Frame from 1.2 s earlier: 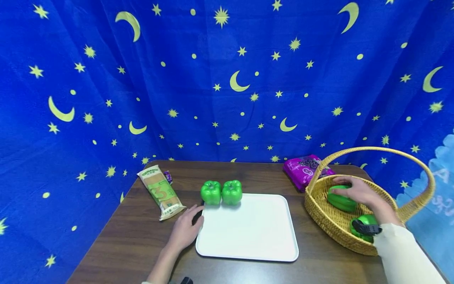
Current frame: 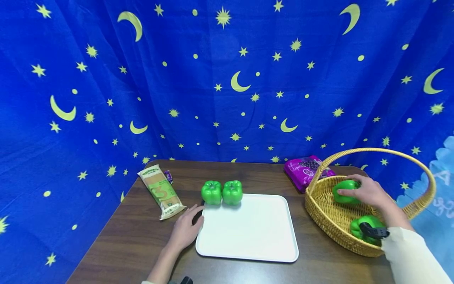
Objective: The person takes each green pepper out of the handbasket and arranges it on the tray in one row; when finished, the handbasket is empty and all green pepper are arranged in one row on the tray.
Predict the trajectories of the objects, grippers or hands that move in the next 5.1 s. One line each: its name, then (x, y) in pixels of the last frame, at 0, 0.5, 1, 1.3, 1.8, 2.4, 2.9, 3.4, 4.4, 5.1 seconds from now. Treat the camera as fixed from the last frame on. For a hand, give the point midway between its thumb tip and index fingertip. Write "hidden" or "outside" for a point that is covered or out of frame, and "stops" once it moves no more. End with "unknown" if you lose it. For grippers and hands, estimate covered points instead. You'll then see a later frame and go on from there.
green bell pepper: (347, 192) (344, 191) (343, 192) (343, 192) (343, 189) (343, 188) (339, 194) (320, 194) (282, 193) (263, 191)
right hand: (341, 184) (338, 184) (339, 183) (341, 184) (337, 181) (337, 180) (331, 186) (311, 189) (275, 191) (257, 189)

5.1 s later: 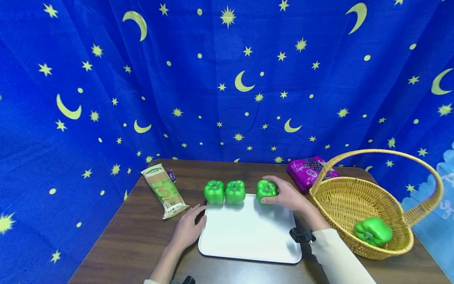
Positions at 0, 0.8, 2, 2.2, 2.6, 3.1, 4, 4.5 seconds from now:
green bell pepper: (267, 192) (257, 193) stops
right hand: (260, 190) (250, 190) (253, 190) (256, 189) (268, 187) (284, 197) (327, 196) (346, 212)

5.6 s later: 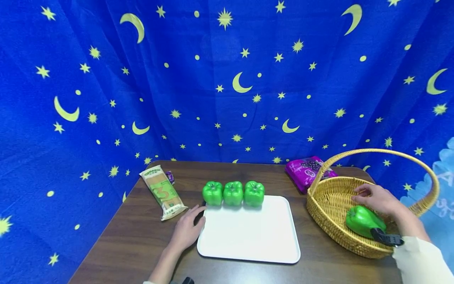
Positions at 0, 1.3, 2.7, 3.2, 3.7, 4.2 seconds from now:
green bell pepper: hidden (367, 222) (357, 213) (350, 203) (347, 198) (340, 197)

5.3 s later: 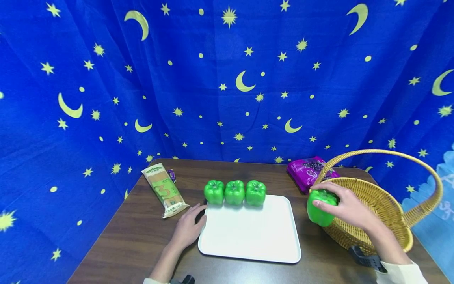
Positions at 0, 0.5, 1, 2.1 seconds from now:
green bell pepper: (322, 207) (301, 207) (289, 201) (282, 197)
right hand: (311, 196) (290, 203) (279, 199) (282, 196)

